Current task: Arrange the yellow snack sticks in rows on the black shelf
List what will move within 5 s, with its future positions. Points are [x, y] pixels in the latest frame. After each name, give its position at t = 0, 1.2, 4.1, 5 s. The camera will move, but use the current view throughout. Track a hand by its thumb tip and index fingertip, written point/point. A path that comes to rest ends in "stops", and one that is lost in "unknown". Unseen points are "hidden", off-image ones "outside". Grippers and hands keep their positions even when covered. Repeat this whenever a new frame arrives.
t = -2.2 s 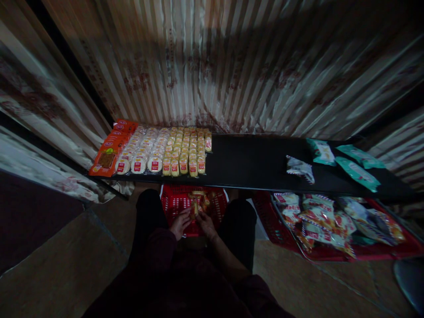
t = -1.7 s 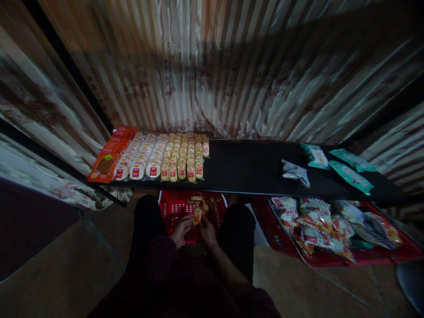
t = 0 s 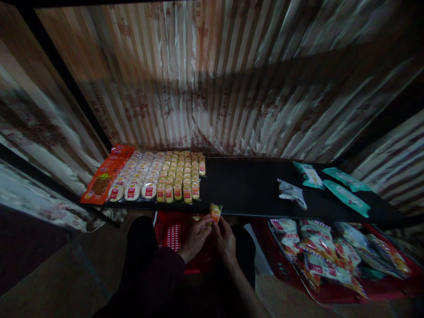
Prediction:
yellow snack packet with red label: [215, 213] [210, 190] [204, 175] [204, 172]
left hand: [212, 227]/[216, 220] [212, 200]/[217, 199] [215, 182]/[216, 175] [213, 189]/[212, 180]
right hand: [215, 223]/[216, 216] [213, 198]/[214, 193] [208, 180]/[206, 176] [215, 166]/[211, 165]

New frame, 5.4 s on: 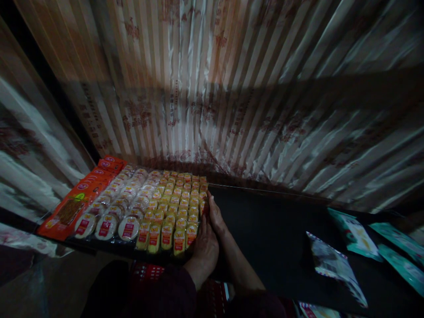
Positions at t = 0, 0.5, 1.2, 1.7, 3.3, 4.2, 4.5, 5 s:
left hand: [211, 237]/[214, 221] [210, 239]/[213, 223] [202, 234]/[201, 213] [198, 230]/[196, 211] [173, 241]/[170, 219] [153, 231]/[151, 212] [152, 233]/[149, 213] [197, 253]/[197, 226]
right hand: [212, 197]/[205, 190] [211, 196]/[206, 190] [211, 208]/[212, 199] [206, 207]/[210, 199] [190, 227]/[200, 212] unknown

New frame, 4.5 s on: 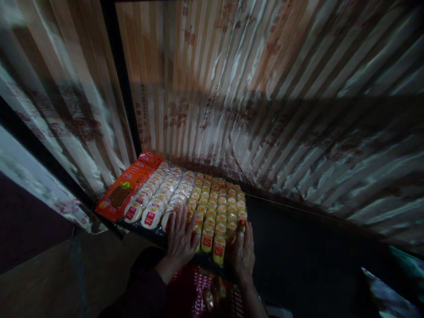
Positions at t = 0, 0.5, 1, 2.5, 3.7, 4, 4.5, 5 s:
left hand: [196, 234]/[196, 214] [244, 264]/[247, 237] [237, 253]/[238, 228] [161, 208]/[160, 194] [171, 216]/[170, 201] [169, 216]/[170, 201] [168, 216]/[169, 201] [164, 213]/[163, 199]
right hand: [239, 236]/[245, 222] [255, 217]/[257, 213] [244, 209]/[246, 204] [163, 192]/[166, 184] [169, 185]/[172, 179] [168, 185]/[171, 179] [167, 185]/[170, 179] [163, 183]/[166, 176]

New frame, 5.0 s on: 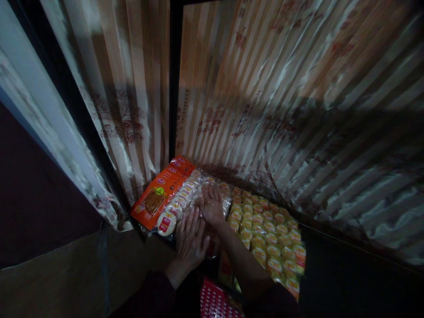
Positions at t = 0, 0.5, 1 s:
left hand: [205, 235]/[204, 217] [186, 226]/[183, 209] [183, 226]/[178, 209]
right hand: [201, 197]/[202, 189] [188, 199]/[188, 192] [184, 201]/[186, 192]

